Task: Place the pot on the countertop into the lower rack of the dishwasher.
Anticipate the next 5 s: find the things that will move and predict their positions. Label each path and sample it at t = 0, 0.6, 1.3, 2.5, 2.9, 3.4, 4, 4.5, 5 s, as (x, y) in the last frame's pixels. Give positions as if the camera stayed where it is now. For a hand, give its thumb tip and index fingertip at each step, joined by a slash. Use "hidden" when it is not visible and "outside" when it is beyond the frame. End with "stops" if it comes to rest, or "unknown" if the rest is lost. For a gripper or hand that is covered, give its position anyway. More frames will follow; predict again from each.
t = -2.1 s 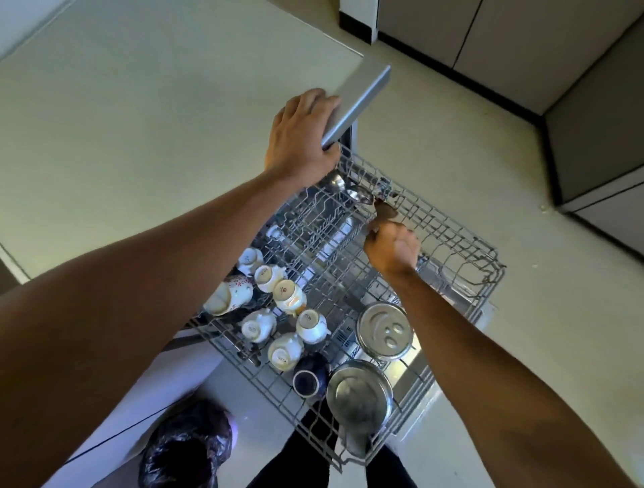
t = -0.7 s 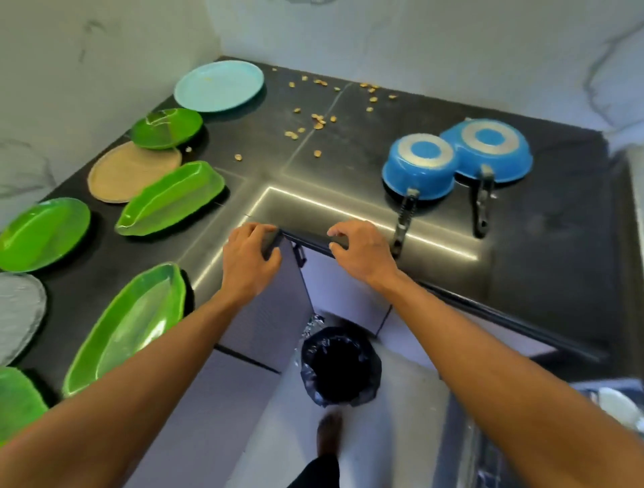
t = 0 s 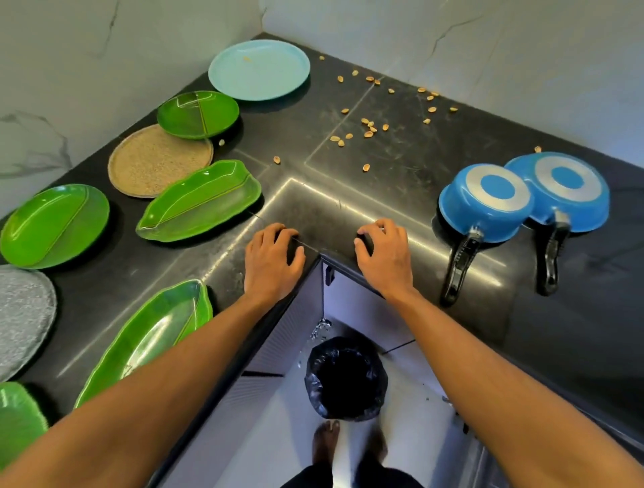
small blue saucepan: (486, 203) (486, 203) (484, 206) outside outside outside outside outside outside
left hand: (298, 250)/(294, 236) (368, 280)/(363, 259) (430, 291)/(411, 239) outside outside outside outside outside outside
right hand: (360, 240)/(361, 234) (439, 252)/(462, 238) (468, 254)/(482, 254) outside outside outside outside outside outside

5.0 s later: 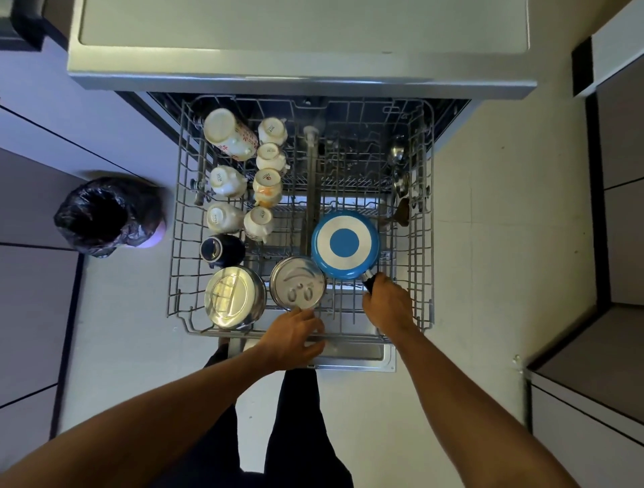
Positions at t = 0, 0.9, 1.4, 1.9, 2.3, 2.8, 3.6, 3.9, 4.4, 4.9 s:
blue frying pan: outside outside outside outside outside outside outside outside (137, 234) (299, 197)
left hand: (326, 341)/(322, 330) (255, 301)/(258, 302) outside outside outside outside outside outside (136, 288)/(141, 280) (185, 262)/(173, 241)
right hand: (366, 292)/(376, 285) (309, 274)/(318, 275) outside/(2, 236) outside outside outside outside outside (166, 319)/(179, 298) (312, 264)/(329, 251)

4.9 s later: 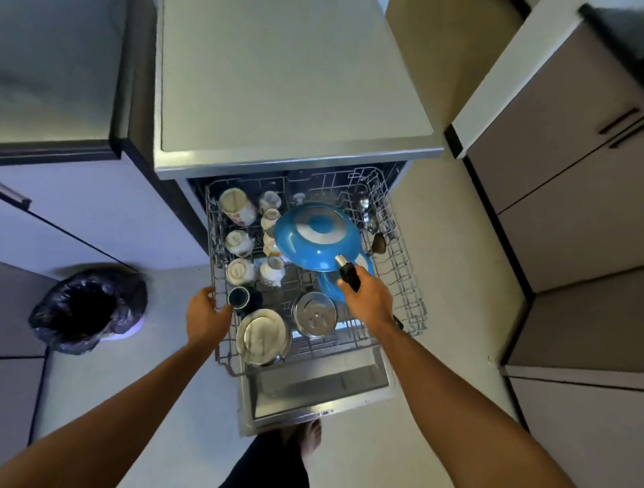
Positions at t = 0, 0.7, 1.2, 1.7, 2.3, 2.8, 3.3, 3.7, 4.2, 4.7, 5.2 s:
blue frying pan: (317, 236) (325, 205) (318, 214) (319, 215) (319, 216) (319, 216) (319, 216) (319, 216) (319, 216) hidden hidden
wire dishwasher rack with cups: (312, 264) (312, 264) (312, 264) (312, 264) (312, 264) (312, 264) (312, 264) (312, 264) (306, 213) (304, 200) (303, 200)
left hand: (229, 307)/(214, 292) (231, 248)/(213, 239) (233, 246)/(214, 237) (234, 245)/(213, 238) (246, 264)/(230, 250) (329, 364)/(326, 361) (321, 370)/(325, 357) (323, 364)/(325, 359) (306, 285)/(308, 285) (298, 234)/(302, 232) (291, 200)/(297, 200)
right hand: (340, 279)/(348, 270) (348, 235)/(353, 231) (347, 242)/(349, 237) (350, 243)/(353, 246) (351, 244)/(350, 243) (327, 363)/(324, 355) (326, 359)/(327, 360) (331, 361)/(331, 359) (319, 292)/(316, 290) (312, 239)/(305, 239) (302, 203)/(299, 205)

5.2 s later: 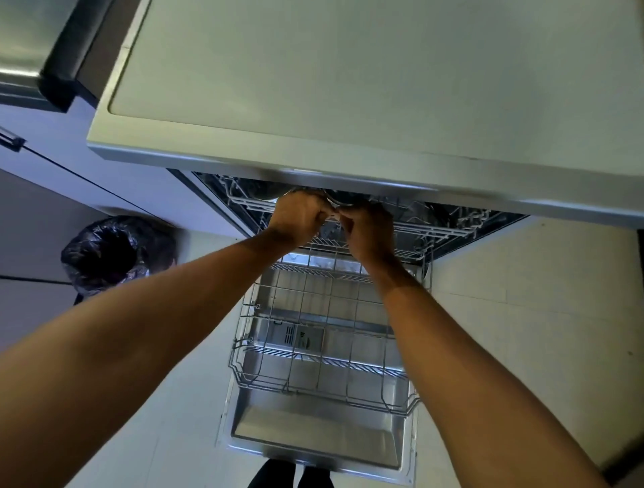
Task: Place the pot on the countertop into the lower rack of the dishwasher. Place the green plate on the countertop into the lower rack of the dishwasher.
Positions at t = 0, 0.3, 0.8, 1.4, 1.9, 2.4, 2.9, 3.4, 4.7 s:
wire dishwasher rack with cups: (352, 211) (354, 210) (356, 198) stops
left hand: (328, 212)/(338, 213) (328, 212)/(334, 215) (316, 240)/(331, 223) (138, 365)/(145, 357) outside outside outside outside outside
right hand: (345, 220)/(339, 223) (340, 217)/(336, 213) (341, 229)/(345, 214) (267, 357)/(273, 361) outside outside outside outside outside

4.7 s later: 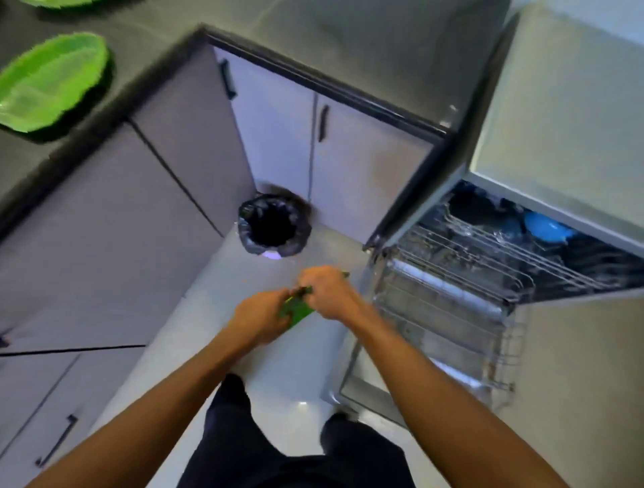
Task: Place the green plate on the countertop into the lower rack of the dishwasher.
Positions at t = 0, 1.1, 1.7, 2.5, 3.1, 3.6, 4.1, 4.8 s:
green leaf-shaped plate: (299, 307) (387, 307) (392, 308) (392, 313) (392, 305) stops
green leaf-shaped plate: (48, 80) (48, 80) (48, 80) (48, 80) (48, 80) (48, 80) (48, 80) (28, 83)
left hand: (299, 310)/(293, 295) (380, 310)/(377, 309) (390, 319)/(385, 309) (397, 331)/(388, 314) (317, 289)/(321, 289) outside outside outside
right hand: (306, 299)/(300, 299) (394, 353)/(397, 361) (410, 351)/(409, 358) (408, 350)/(407, 356) (370, 328)/(373, 336) (78, 183)/(78, 184) (6, 84)/(5, 76) (115, 48)/(122, 40)

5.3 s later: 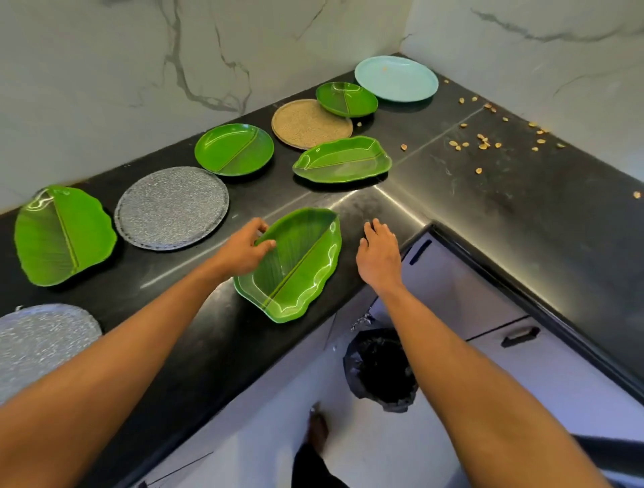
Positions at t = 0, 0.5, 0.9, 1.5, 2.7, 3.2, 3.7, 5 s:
green leaf-shaped plate: (289, 263) (311, 445) outside outside outside outside outside outside
left hand: (272, 244)/(266, 240) (294, 396)/(293, 386) outside outside outside outside outside outside
right hand: (365, 240)/(370, 223) (383, 434)/(380, 425) outside outside outside outside outside outside

